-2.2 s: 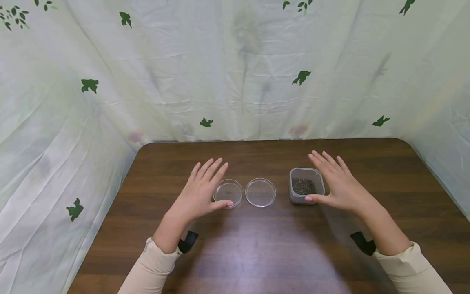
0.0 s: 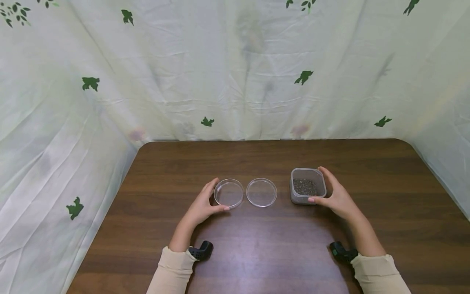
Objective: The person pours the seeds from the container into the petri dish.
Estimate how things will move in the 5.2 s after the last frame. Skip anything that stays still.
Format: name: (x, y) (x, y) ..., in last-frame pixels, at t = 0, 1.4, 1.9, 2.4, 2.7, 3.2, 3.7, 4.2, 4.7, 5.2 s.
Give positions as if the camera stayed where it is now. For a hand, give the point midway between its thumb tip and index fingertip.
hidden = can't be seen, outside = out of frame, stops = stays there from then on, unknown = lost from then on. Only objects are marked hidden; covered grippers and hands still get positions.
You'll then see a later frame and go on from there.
square plastic seed container: (308, 185) (308, 185) (309, 182) (305, 178) (301, 176) (289, 172) (275, 168) (260, 169) (252, 172) (248, 174)
right hand: (307, 182) (308, 183) (309, 180) (305, 177) (301, 175) (289, 172) (273, 169) (257, 169) (248, 172) (243, 175)

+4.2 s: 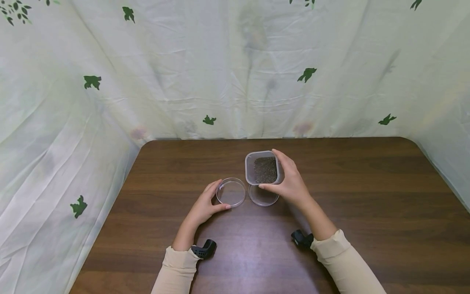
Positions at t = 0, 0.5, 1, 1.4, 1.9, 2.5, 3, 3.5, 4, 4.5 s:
square plastic seed container: (262, 168) (254, 172) (251, 173) (249, 173) (248, 173) (248, 172) (248, 171) (246, 170) stops
right hand: (259, 168) (250, 171) (245, 174) (243, 174) (241, 174) (239, 174) (238, 175) stops

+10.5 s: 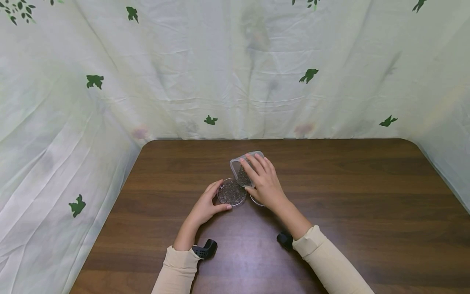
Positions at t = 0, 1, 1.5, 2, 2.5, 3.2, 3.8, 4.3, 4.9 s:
square plastic seed container: (247, 169) (249, 169) (251, 168) (255, 166) (261, 165) (272, 165) (284, 167) (293, 168) (300, 172)
right hand: (236, 175) (242, 172) (246, 168) (251, 166) (258, 164) (270, 165) (283, 166) (291, 168) (298, 171)

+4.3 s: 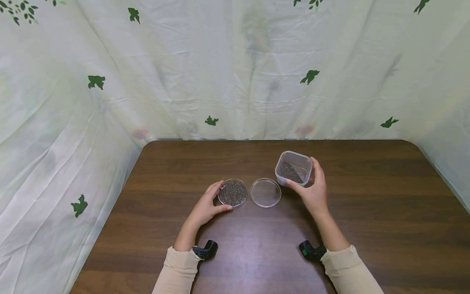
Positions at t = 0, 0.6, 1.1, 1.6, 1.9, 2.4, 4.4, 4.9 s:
square plastic seed container: (294, 169) (300, 172) (304, 175) stops
right hand: (292, 169) (299, 172) (302, 174) (305, 175) (305, 175) (307, 175) (278, 185) (269, 191)

